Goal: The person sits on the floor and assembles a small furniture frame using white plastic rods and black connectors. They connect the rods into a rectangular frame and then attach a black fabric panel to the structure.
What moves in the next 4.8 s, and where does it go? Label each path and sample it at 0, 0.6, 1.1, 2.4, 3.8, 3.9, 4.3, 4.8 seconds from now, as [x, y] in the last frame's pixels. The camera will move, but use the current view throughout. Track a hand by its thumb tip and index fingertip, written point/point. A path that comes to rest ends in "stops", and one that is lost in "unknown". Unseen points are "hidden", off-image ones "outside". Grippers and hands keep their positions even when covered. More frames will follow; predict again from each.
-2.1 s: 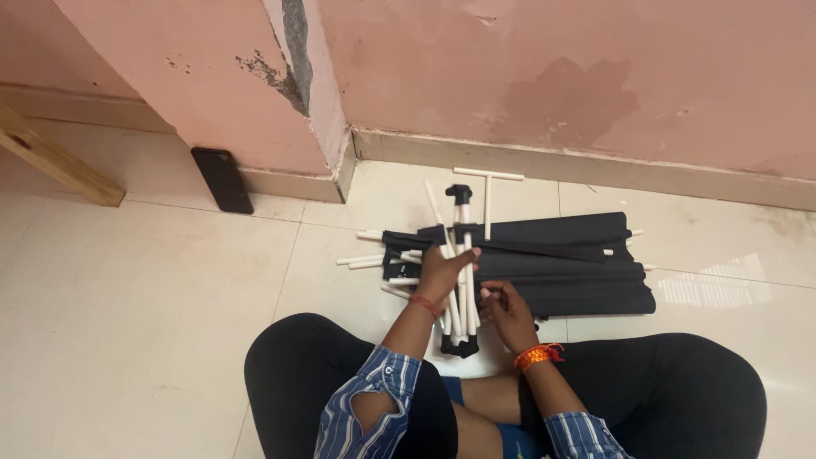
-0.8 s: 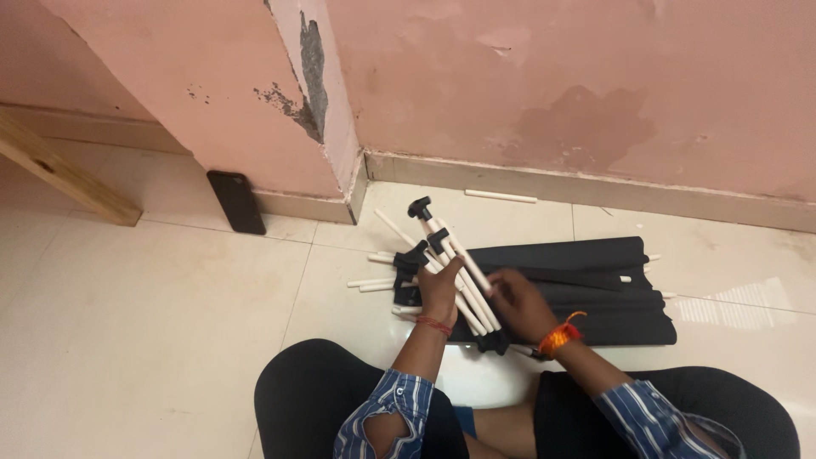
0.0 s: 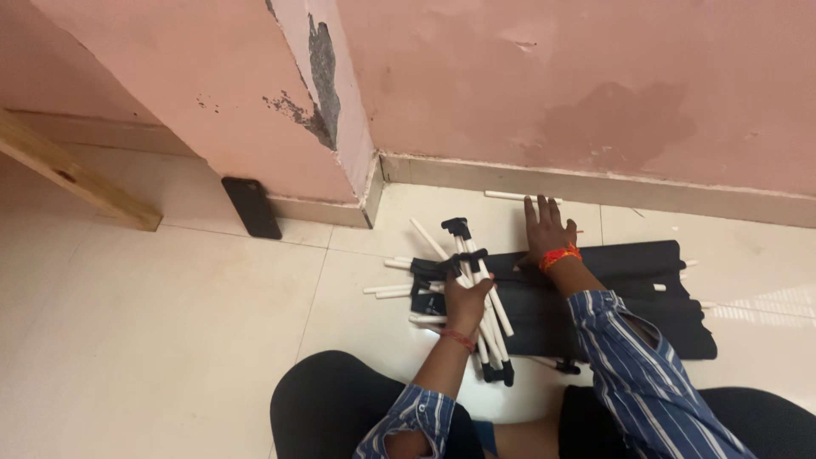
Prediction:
bundle of white rods with black connectors: [476, 300] [479, 297] [481, 296] [471, 288] [442, 262] [441, 261] [447, 275] [462, 286]
black fabric panels on long rods: [561, 301] [561, 301] [561, 301] [561, 301] [556, 267] [549, 262] [553, 268] [553, 268]
short white rod: [520, 196] [514, 198] [525, 249] hidden hidden hidden hidden hidden
white rod with black end connectors: hidden hidden hidden hidden [492, 267] [492, 267] [505, 285] [502, 234]
left hand: [493, 279]/[479, 261] [498, 282]/[484, 265] [501, 282]/[485, 263] [488, 271]/[483, 263] [465, 248]/[451, 228] [462, 246]/[446, 228] [459, 255]/[451, 241] [474, 264]/[468, 253]
right hand: [518, 271]/[529, 200] [513, 271]/[532, 198] [513, 254]/[527, 246] [525, 352]/[528, 290] [558, 265]/[572, 234] [557, 280]/[563, 253] [560, 299]/[558, 285] [545, 276]/[540, 273]

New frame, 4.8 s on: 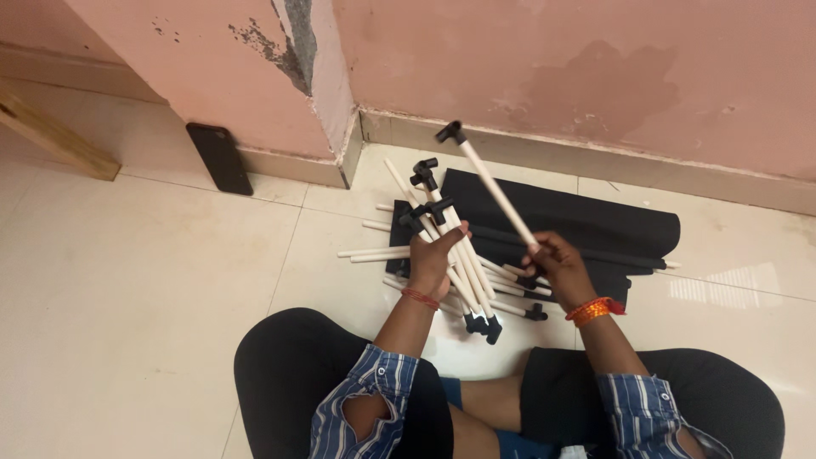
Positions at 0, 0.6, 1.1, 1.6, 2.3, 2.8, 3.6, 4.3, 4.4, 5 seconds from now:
bundle of white rods with black connectors: [449, 252] [453, 244] [436, 259] [435, 255] [439, 247] [479, 276] [492, 282] stops
white rod with black end connectors: [496, 195] [473, 234] [465, 263] [458, 255] [460, 258] hidden hidden hidden hidden hidden
small bunch of white rods with connectors: [507, 287] [507, 287] [499, 283] [494, 286] [572, 230] [521, 260] [510, 278] hidden hidden hidden
left hand: [462, 230]/[456, 219] [473, 229]/[466, 210] [458, 248]/[445, 224] [453, 238]/[440, 221] [461, 235]/[446, 218] [501, 267]/[474, 241] [513, 279]/[493, 256] [487, 256]/[473, 232] [486, 259]/[473, 231] [494, 266]/[492, 246]
right hand: [532, 246]/[527, 243] [497, 290]/[490, 287] [497, 308]/[509, 263] [491, 311]/[501, 282] [526, 267]/[542, 262] [499, 294]/[504, 280] [484, 319]/[482, 280] [478, 316]/[476, 284] [471, 315]/[475, 284] [477, 298]/[477, 289]

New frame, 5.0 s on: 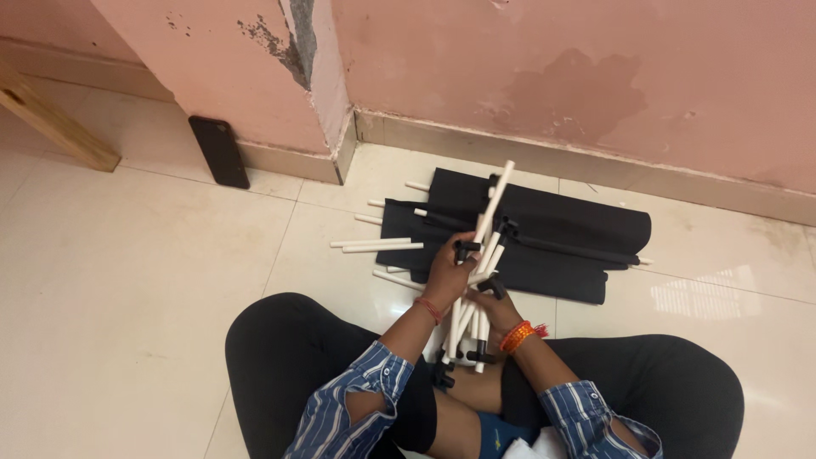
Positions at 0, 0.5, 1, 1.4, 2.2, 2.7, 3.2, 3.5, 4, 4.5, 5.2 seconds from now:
bundle of white rods with black connectors: [476, 275] [487, 278] [491, 276] [486, 280] [545, 248] [616, 248] [613, 249] [609, 247] [607, 249] [566, 262] [588, 260]
black fabric panels on long rods: [520, 236] [520, 236] [520, 236] [520, 236] [520, 236] [520, 236] [520, 236] [520, 236] [520, 236] [521, 218] [518, 233]
pair of short white rods: [377, 245] [377, 245] [377, 245] [377, 245] [378, 237] [452, 257] [451, 295] [416, 294] [375, 225] [389, 184] [372, 214]
short white rod: [404, 283] [404, 283] [404, 283] [404, 283] [404, 283] [404, 283] [404, 283] [420, 313] [381, 248] [412, 210] hidden
left hand: [478, 256]/[476, 238] [487, 265]/[489, 258] [507, 283]/[471, 269] [506, 318]/[456, 248] [380, 235]/[377, 219] [450, 247]/[444, 236] [445, 306]/[453, 290] [412, 300]/[418, 287] [384, 241]/[379, 237] [417, 197]/[410, 177] [363, 218]/[369, 213]
right hand: [463, 288]/[463, 281] [487, 276]/[478, 272] [500, 276]/[484, 269] [478, 287]/[473, 280] [533, 265]/[529, 253] [618, 250]/[607, 234] [610, 257]/[596, 235] [597, 253]/[588, 238] [596, 255]/[589, 242] [566, 255]/[552, 251] [565, 256]/[570, 251]

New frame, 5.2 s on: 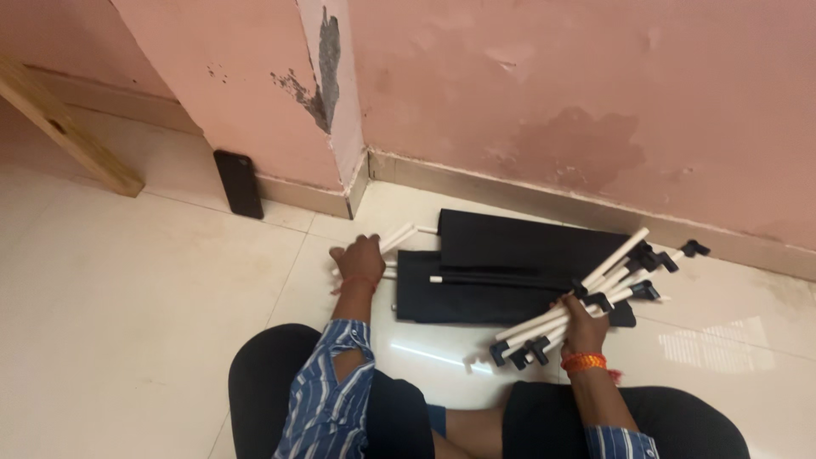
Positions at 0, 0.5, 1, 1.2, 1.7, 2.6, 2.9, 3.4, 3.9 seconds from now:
bundle of white rods with black connectors: [589, 302] [589, 297] [586, 297] [586, 297] [573, 299] [577, 301] [578, 302] [564, 312] [595, 307]
black fabric panels on long rods: [516, 269] [516, 269] [521, 276] [520, 278] [527, 278] [525, 279] [526, 281] [530, 281] [538, 281]
pair of short white rods: [380, 249] [401, 270] [355, 228] [372, 225] [397, 249] [388, 247] [406, 252] [412, 246] [448, 280]
left hand: [371, 252]/[376, 247] [399, 279]/[397, 272] [360, 243]/[357, 235] [384, 247]/[378, 238] [399, 263]/[394, 253] [397, 262]/[393, 264] [412, 264]/[412, 265] [418, 264]/[421, 244] [443, 296]/[450, 271]
right hand: [567, 297]/[572, 292] [562, 296]/[567, 291] [565, 295]/[568, 291] [566, 295]/[569, 292] [554, 299]/[553, 294] [559, 300]/[559, 295] [560, 302]/[561, 295] [555, 306]/[555, 299] [575, 300]/[581, 297]

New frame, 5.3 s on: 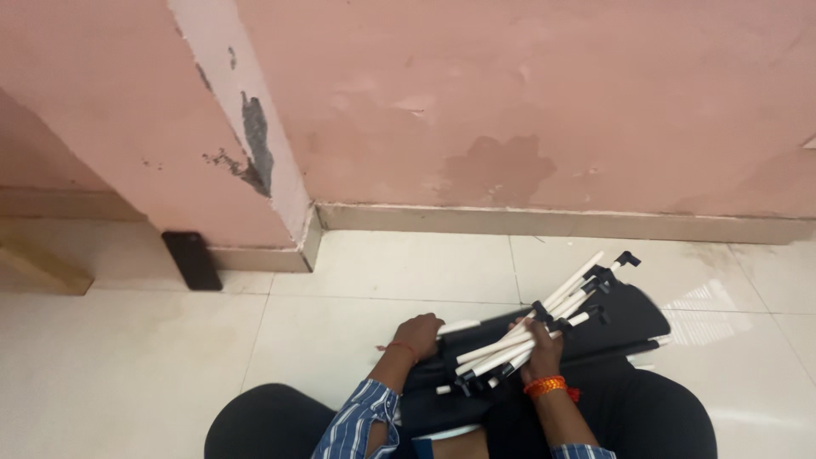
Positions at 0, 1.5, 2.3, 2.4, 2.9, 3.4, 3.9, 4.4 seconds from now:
bundle of white rods with black connectors: [538, 324] [477, 328] [422, 318] [400, 319] [357, 299] [349, 295] stops
left hand: [435, 341]/[441, 329] [489, 358]/[462, 324] [437, 335]/[423, 307] [417, 333]/[406, 309] [368, 304]/[337, 297] [359, 291]/[323, 284] [351, 291]/[314, 287] [351, 286]/[312, 263]
right hand: [529, 320]/[531, 316] [492, 327]/[467, 324] [437, 322]/[424, 317] [411, 322]/[407, 317] [371, 310]/[374, 299] [366, 336]/[378, 306] [374, 335]/[389, 304] [492, 344]/[493, 316]

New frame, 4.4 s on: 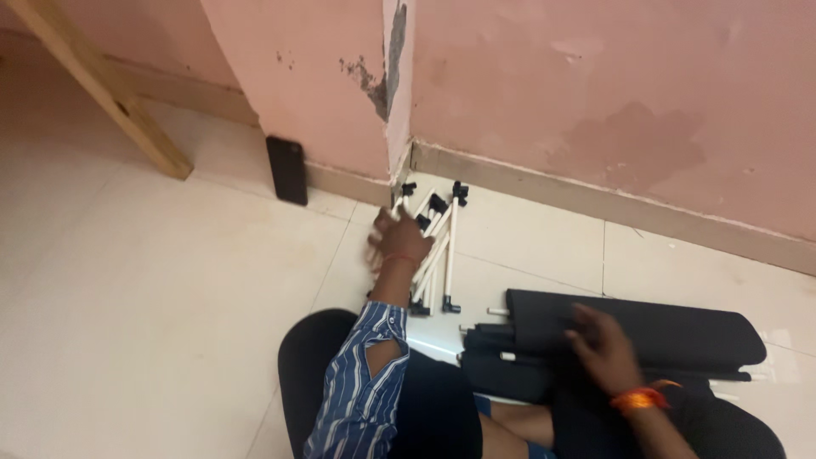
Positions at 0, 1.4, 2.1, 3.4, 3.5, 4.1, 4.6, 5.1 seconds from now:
black fabric panels on long rods: [615, 344] [615, 344] [616, 353] [640, 307] [672, 317] [788, 351] [692, 269] [674, 253]
left hand: [433, 238]/[398, 205] [545, 376]/[559, 332] [504, 352]/[500, 321] [537, 339]/[535, 332] [544, 348]/[540, 339] [580, 386]/[582, 336] [617, 357]/[617, 255] [597, 338]/[590, 242]
right hand: [571, 334]/[579, 306] [490, 449]/[464, 429] [582, 392]/[588, 350] [679, 355]/[669, 351] [698, 358]/[667, 351] [700, 370]/[700, 334] [571, 347]/[590, 301] [561, 311]/[587, 278]

